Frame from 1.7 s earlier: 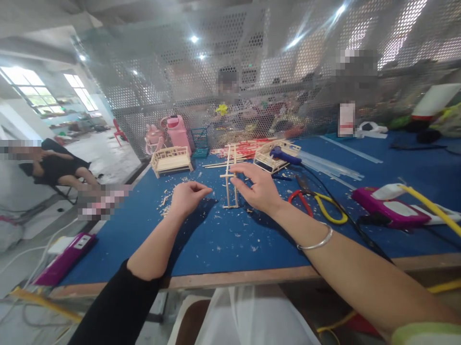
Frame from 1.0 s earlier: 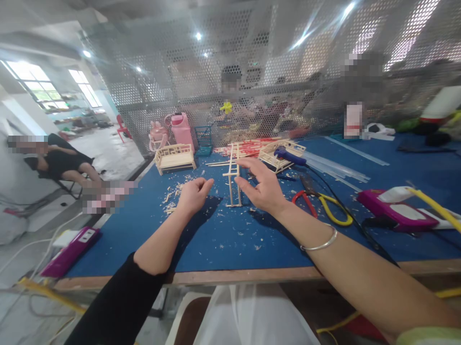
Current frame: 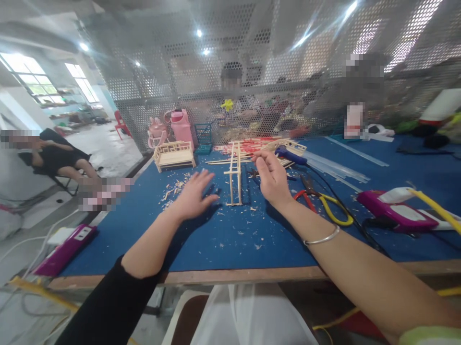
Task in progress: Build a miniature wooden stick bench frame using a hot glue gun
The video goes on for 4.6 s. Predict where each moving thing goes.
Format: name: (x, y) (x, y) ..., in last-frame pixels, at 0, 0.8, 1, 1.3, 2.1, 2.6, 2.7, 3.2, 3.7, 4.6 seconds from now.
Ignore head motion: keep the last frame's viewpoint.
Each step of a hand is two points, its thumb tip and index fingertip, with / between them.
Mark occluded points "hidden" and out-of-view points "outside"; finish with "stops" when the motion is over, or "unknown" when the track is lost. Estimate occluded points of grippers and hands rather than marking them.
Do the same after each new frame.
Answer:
left hand: (212, 195)/(213, 179) (215, 187)/(218, 190) (206, 186)/(215, 184) (218, 189)/(218, 190) (211, 186)/(213, 189) (217, 188)/(217, 190) (217, 187)/(217, 189) (199, 177)/(199, 184) (215, 190)/(213, 193) (231, 204)/(232, 208)
right hand: (259, 158)/(253, 159) (255, 159)/(250, 160) (254, 161)/(249, 160) (252, 162)/(247, 160) (252, 162)/(249, 161) (250, 164)/(247, 161) (250, 164)/(247, 161) (250, 165)/(247, 162) (249, 173)/(247, 175) (243, 207)/(243, 205)

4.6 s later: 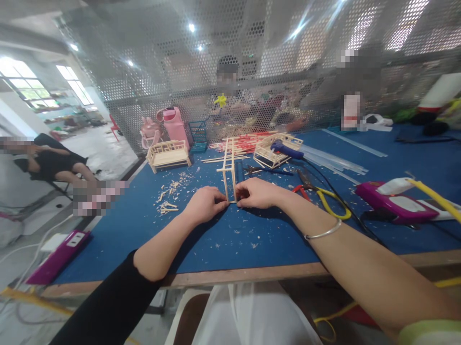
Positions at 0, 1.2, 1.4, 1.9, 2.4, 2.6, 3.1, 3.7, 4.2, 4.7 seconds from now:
left hand: (227, 203)/(228, 207) (225, 204)/(226, 208) (224, 205)/(226, 206) (203, 187)/(208, 183) (210, 199)/(222, 194) (222, 207)/(224, 203) (224, 204)/(225, 206) stops
right hand: (239, 206)/(238, 204) (240, 206)/(238, 205) (244, 196)/(235, 194) (246, 182)/(241, 181) (242, 186)/(237, 187) (240, 190)/(235, 190) (242, 195)/(232, 196) (243, 202)/(233, 203) stops

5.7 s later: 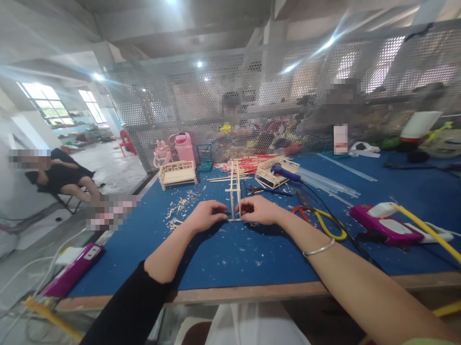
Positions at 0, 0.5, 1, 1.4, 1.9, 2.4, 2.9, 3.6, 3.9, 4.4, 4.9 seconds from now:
wooden stick bench frame: (236, 190) (222, 194) (222, 188) (206, 185) (194, 178) (200, 178) (199, 175) (211, 179) (219, 185) (228, 202) (227, 204)
thin wooden stick: hidden hidden hidden hidden hidden hidden hidden hidden hidden (282, 144) (232, 227)
left hand: (226, 217)/(229, 211) (198, 192)/(196, 184) (200, 193)/(198, 193) (200, 201)/(197, 203) (194, 200)/(194, 201) (188, 196)/(187, 196) (186, 194)/(185, 194) (187, 195)/(188, 197) (189, 196)/(190, 198) (197, 203)/(198, 203) (203, 213)/(204, 208)
right hand: (244, 218)/(238, 216) (244, 212)/(240, 215) (251, 190)/(247, 182) (269, 175)/(267, 170) (231, 182)/(232, 179) unknown

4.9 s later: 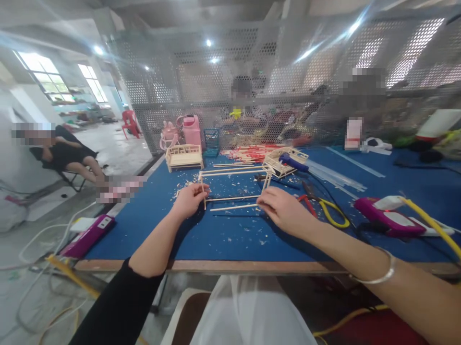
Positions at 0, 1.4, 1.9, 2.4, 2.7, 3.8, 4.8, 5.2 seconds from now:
thin wooden stick: (238, 207) (237, 204) (239, 206) (240, 208) (237, 205) (239, 204) (236, 202) (248, 200)
scissors with red and yellow handles: (319, 207) (319, 207) (319, 207) (319, 207) (319, 207) (319, 207) (331, 201) (373, 246)
left hand: (209, 193)/(210, 189) (200, 192)/(194, 186) (245, 206)/(246, 208) (241, 207)/(241, 212) (236, 203)/(235, 210) (245, 207)/(243, 210) (240, 201)/(239, 206) (250, 200)/(253, 205)
right hand: (259, 203)/(258, 210) (302, 167)/(301, 149) (284, 188)/(273, 175) (273, 197)/(267, 197) (265, 195)/(266, 198) (280, 193)/(274, 194) (319, 194)/(324, 192) (350, 265)/(327, 239)

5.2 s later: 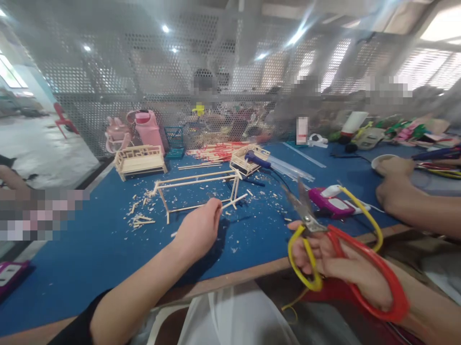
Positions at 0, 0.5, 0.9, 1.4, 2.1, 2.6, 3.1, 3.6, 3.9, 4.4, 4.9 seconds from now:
thin wooden stick: (216, 210) (235, 236) (238, 238) (244, 245) (243, 245) (236, 246) (209, 237) (207, 214) stops
scissors with red and yellow handles: (328, 243) (301, 243) (301, 240) (306, 240) (307, 242) (300, 244) (292, 220) (281, 216) stops
left hand: (218, 211)/(222, 214) (249, 226)/(257, 233) (252, 230)/(261, 237) (258, 236)/(268, 237) (257, 239)/(268, 240) (250, 240)/(259, 242) (218, 232)/(232, 229) (208, 217)/(208, 215) (158, 222)/(159, 226) (166, 216)/(170, 220) (174, 220)/(175, 224)
right hand: (312, 265)/(291, 241) (292, 257)/(271, 224) (302, 255)/(273, 230) (302, 257)/(274, 232) (304, 253)/(278, 233) (293, 246)/(299, 253) (281, 216)/(303, 230) (245, 209)/(243, 212) (229, 210)/(232, 218) (224, 211)/(227, 218) (225, 214)/(224, 218)

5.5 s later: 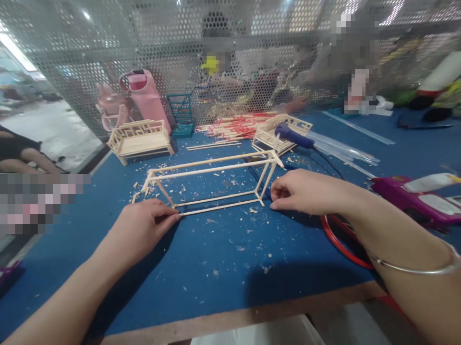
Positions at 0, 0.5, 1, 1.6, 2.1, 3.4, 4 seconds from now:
thin wooden stick: (218, 208) (224, 209) (218, 208) (215, 206) (248, 241) (250, 247) (250, 248)
scissors with red and yellow handles: (347, 233) (347, 233) (347, 233) (356, 224) (417, 272) hidden hidden
left hand: (180, 214)/(180, 219) (173, 229)/(167, 222) (191, 212)/(194, 209) (220, 210)/(219, 211) (269, 266)/(275, 246) (284, 272)/(295, 254) (282, 274)/(296, 255)
right hand: (272, 205)/(281, 208) (265, 209)/(273, 206) (280, 198)/(291, 195) (329, 222)/(340, 213) (363, 282)/(328, 220) unknown

